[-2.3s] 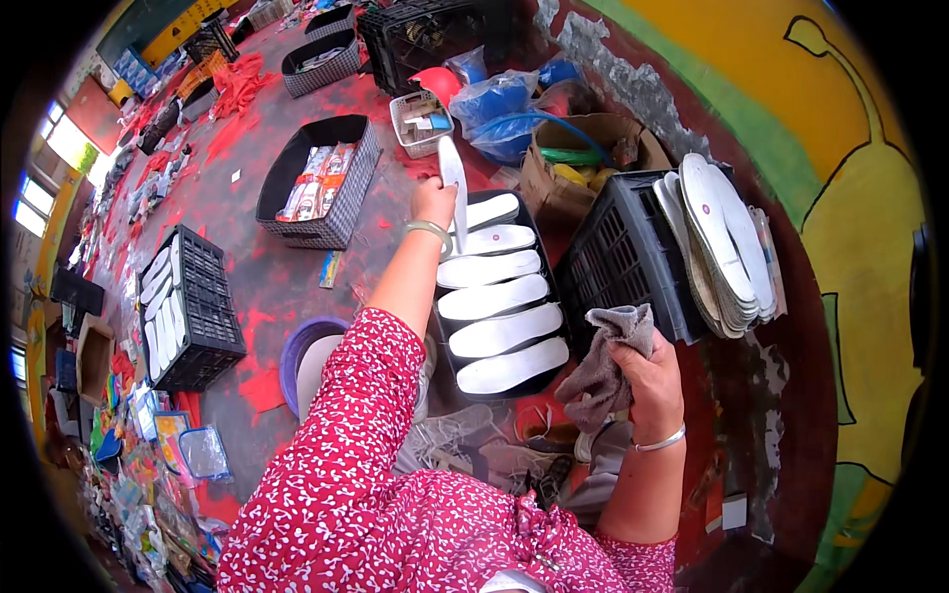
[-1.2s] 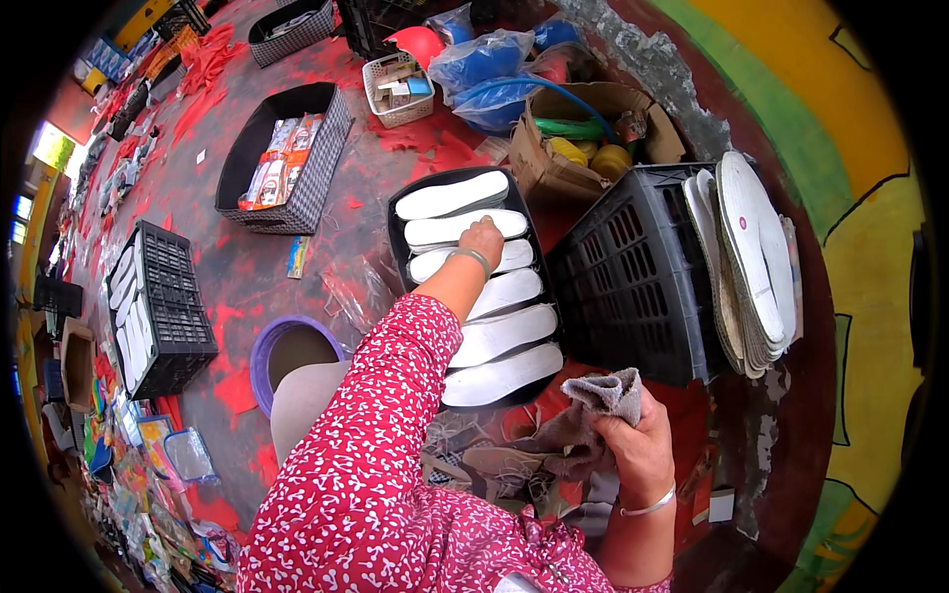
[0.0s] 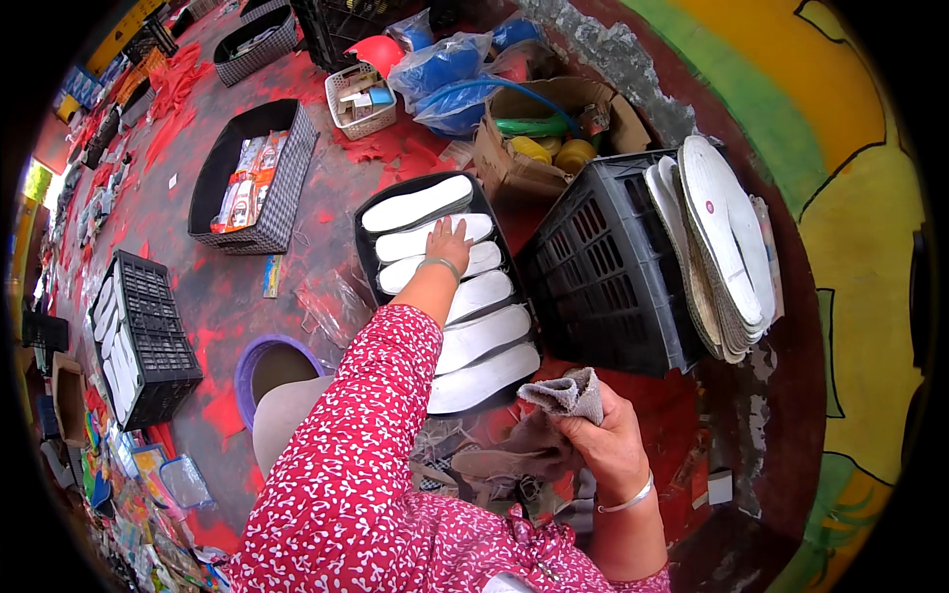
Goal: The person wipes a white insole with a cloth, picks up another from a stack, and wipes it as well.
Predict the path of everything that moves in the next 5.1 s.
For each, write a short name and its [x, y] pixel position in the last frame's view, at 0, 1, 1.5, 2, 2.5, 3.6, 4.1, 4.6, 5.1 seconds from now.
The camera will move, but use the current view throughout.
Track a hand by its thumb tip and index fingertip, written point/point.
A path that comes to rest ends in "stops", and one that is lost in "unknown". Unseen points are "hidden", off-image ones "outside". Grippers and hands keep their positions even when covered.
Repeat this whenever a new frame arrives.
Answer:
grey cloth: [552, 418] [478, 437] [488, 445] [521, 460] [506, 449] [639, 433] [641, 429] stops
white insole: [427, 237] hidden hidden [442, 249] stops
stack of white insoles: [715, 246] [715, 246] [710, 253] [694, 235] [702, 229] [626, 363] [651, 362] [662, 367] [671, 383]
left hand: [472, 241]/[462, 219] [738, 279]/[749, 262] [695, 265]/[736, 263] [679, 224]/[671, 220] [710, 220]/[693, 218] [619, 405]/[624, 333] [590, 404]/[596, 353] [583, 384]/[603, 355] [593, 372]/[615, 367]
right hand: [559, 413]/[546, 391] [484, 457]/[498, 434] [496, 466]/[508, 440] [526, 470]/[542, 447] [512, 452]/[528, 430] [669, 385]/[654, 341] [686, 368]/[688, 338] [696, 374]/[702, 343] [727, 375]/[712, 340]

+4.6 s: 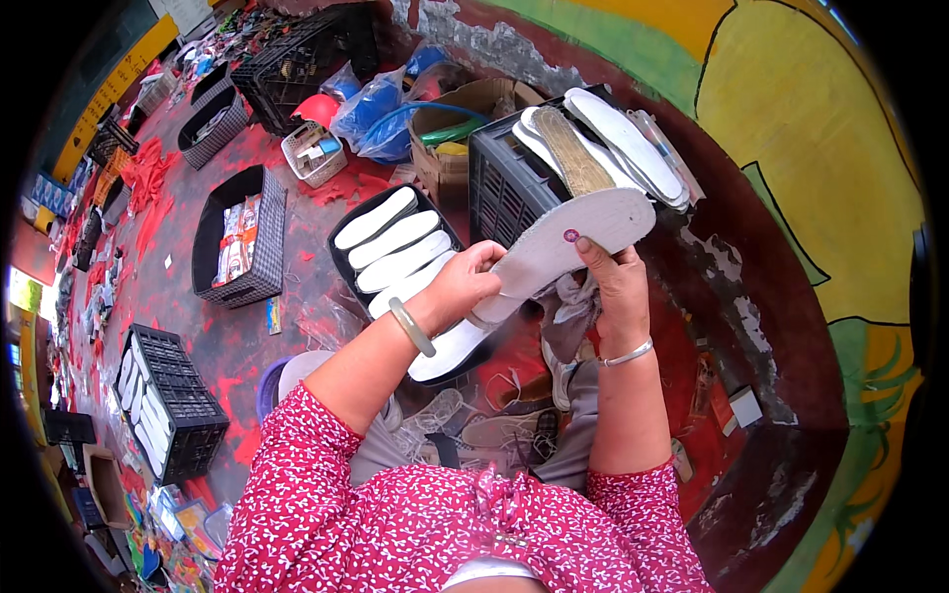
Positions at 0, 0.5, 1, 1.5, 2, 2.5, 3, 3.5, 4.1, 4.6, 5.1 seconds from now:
grey cloth: [571, 308] [571, 307] [560, 297] [556, 291] [552, 296] [552, 292] [550, 291] [560, 305] [560, 301] [564, 312] [562, 316]
stack of white insoles: [558, 249] [558, 251] [556, 243] [557, 232] [551, 234] [546, 234] [552, 235] [555, 238] [567, 231] [567, 246] [563, 249]
thin rubber band: hidden [515, 274] [507, 261] [504, 239] [493, 241] [481, 240] [489, 239] [494, 240] [501, 243] [504, 260] [497, 269]
left hand: [502, 286]/[517, 264] [474, 249]/[507, 253] [466, 225]/[513, 238] [446, 217]/[504, 221] [444, 217]/[488, 217] [433, 221]/[466, 213] [413, 222]/[450, 219] [483, 254]/[487, 220] [475, 238]/[483, 217] [470, 306]/[500, 221] [464, 311]/[492, 244]
right hand: [581, 240]/[588, 222] [616, 234]/[601, 219] [612, 237]/[594, 219] [609, 233]/[596, 217] [597, 235]/[591, 220] [591, 248]/[582, 224] [598, 243]/[585, 221] [630, 232]/[593, 216] [607, 245]/[594, 226] [621, 255]/[604, 232] [617, 259]/[597, 234]

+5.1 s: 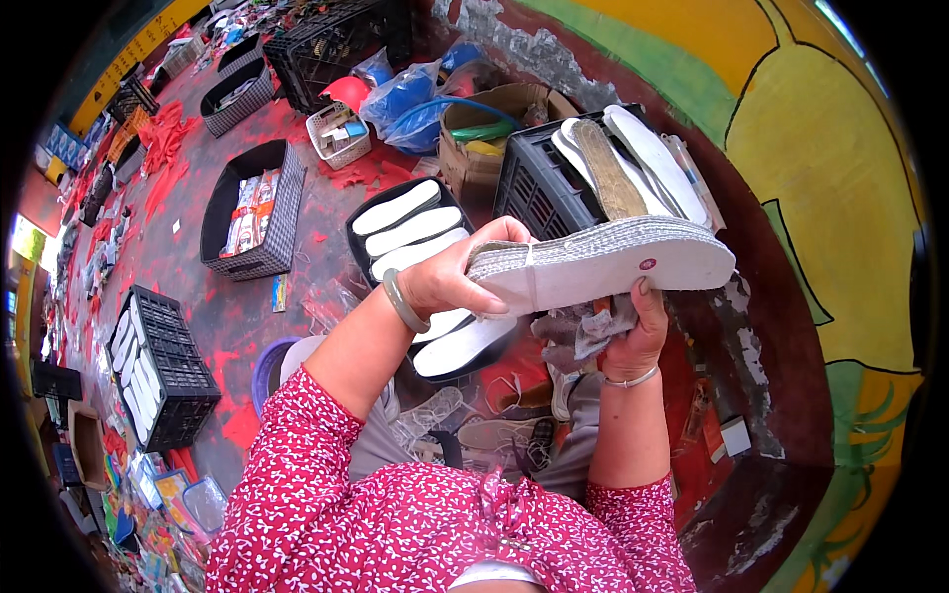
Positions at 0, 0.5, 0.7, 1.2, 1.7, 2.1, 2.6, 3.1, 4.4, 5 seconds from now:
grey cloth: [587, 328] [588, 320] [579, 321] [555, 310] stops
stack of white insoles: [599, 262] [601, 240] [595, 241] [580, 250] [574, 299] [552, 307] [592, 233] [581, 234] [591, 236] [589, 235]
thin rubber band: [531, 274] [533, 248] [526, 244] [502, 220] [513, 223] [523, 225] [534, 228] [516, 224] hidden [508, 221]
left hand: [497, 313]/[528, 248] [518, 253]/[523, 213] [533, 263]/[525, 221] [500, 244]/[497, 207] [497, 233]/[508, 222] [490, 224]/[503, 204] [481, 207]/[532, 207] [520, 259]/[482, 181] [510, 253]/[499, 189] [485, 238]/[488, 193]
right hand: [647, 278]/[629, 252] [638, 251]/[625, 239] [620, 251]/[620, 239] [582, 275]/[587, 253] [589, 291]/[577, 264] [571, 316]/[561, 290] [619, 256]/[606, 250] [596, 251]/[591, 241] [607, 253]/[602, 243] [601, 252]/[608, 237]

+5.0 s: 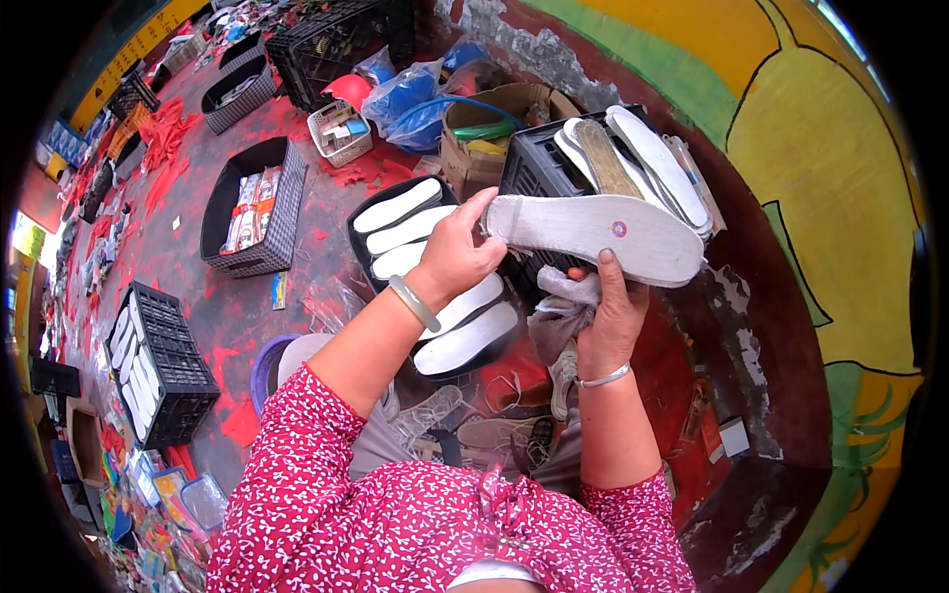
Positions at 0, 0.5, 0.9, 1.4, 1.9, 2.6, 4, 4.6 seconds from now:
grey cloth: [562, 307] [538, 310] [559, 311] [585, 311] [642, 321] [668, 301] [638, 297] [611, 313]
stack of white insoles: [593, 234] [564, 254] [569, 291] [631, 241] [644, 256] [621, 163] [621, 178] [621, 178]
white insole: hidden hidden hidden hidden hidden hidden [583, 147] [562, 221]
thin rubber band: [513, 219] [513, 235] [514, 246] [514, 257] hidden hidden hidden hidden
left hand: [489, 236]/[493, 191] [470, 223]/[482, 191] [484, 220]/[495, 204] [489, 256]/[507, 245] [538, 287]/[540, 273] [614, 173]/[621, 181] [589, 158]/[600, 152] [552, 237]/[573, 233]
right hand: [605, 252]/[611, 237] [563, 278]/[567, 245] [581, 289]/[576, 264] [664, 267]/[658, 245] [672, 262]/[668, 246] [722, 258]/[713, 248] [685, 245]/[673, 234] [634, 248]/[623, 224]

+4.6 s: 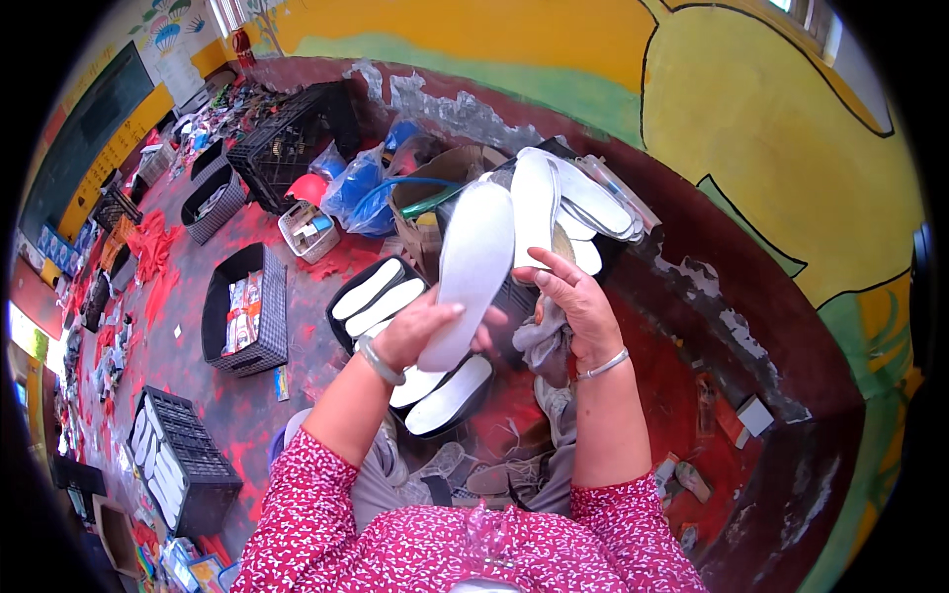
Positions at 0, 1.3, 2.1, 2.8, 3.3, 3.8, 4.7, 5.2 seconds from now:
grey cloth: [541, 338] [513, 357] [434, 400] [470, 280] [421, 279] [431, 283] [386, 348] [425, 374]
white insole: [470, 271] [428, 312] [359, 300] [404, 348] [426, 353] [425, 358] [351, 303] [341, 299]
left hand: [460, 288]/[488, 279] [372, 317]/[382, 316] [352, 293]/[358, 269] [409, 333]/[418, 301] [432, 335]/[439, 310] [434, 341]/[443, 317] [345, 289]/[346, 283] [331, 282]/[330, 275]
right hand: [540, 274]/[534, 256] [495, 295]/[492, 280] [420, 340]/[418, 337] [509, 260]/[494, 239] [431, 307]/[428, 273] [445, 306]/[445, 273] [414, 361]/[390, 330] [440, 363]/[427, 356]

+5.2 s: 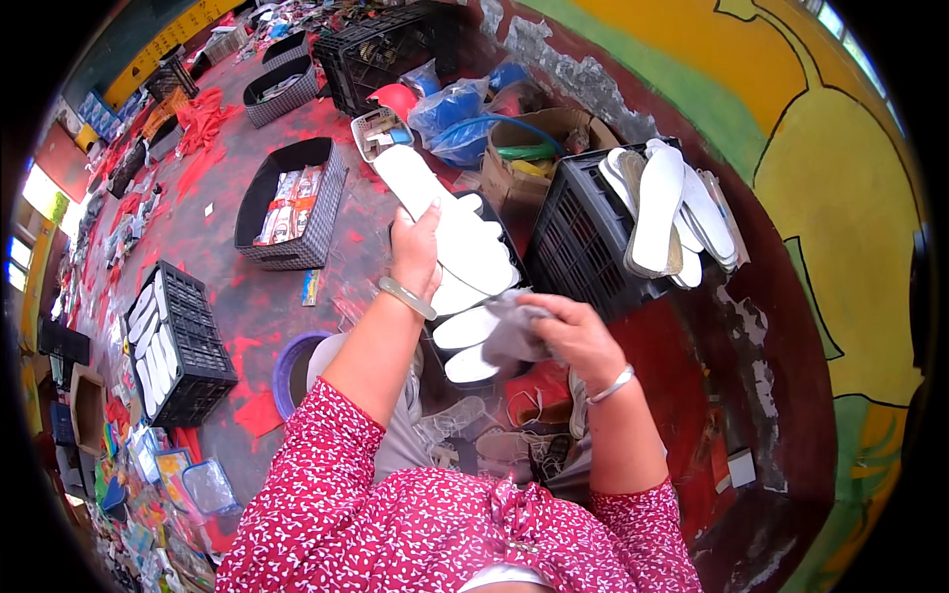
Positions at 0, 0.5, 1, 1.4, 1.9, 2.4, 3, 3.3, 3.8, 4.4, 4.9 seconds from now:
grey cloth: [513, 329] [534, 284] [595, 259] [606, 261] [555, 274] [550, 318] [564, 331] [576, 320] [578, 321] [575, 319] [585, 317]
white insole: [443, 219] [515, 293] [532, 361] [526, 278] [530, 306] [521, 264] [522, 305] [517, 313] [520, 323] stops
left hand: [440, 198]/[438, 190] [529, 267]/[544, 251] [552, 362]/[565, 348] [509, 302]/[513, 285] [504, 313]/[521, 289] [491, 280]/[518, 243] [533, 289]/[525, 275] [533, 308]/[540, 304] [539, 313]/[550, 292] [538, 310]/[549, 281] [538, 315]/[548, 292]
right hand: [536, 323]/[520, 311] [542, 298]/[557, 254] [632, 254]/[633, 236] [636, 257]/[637, 235] [583, 262]/[581, 250] [567, 279]/[558, 256] [586, 263]/[570, 267] [581, 264]/[585, 238] [582, 264]/[585, 239] [577, 268]/[586, 254] [587, 269]/[591, 262]

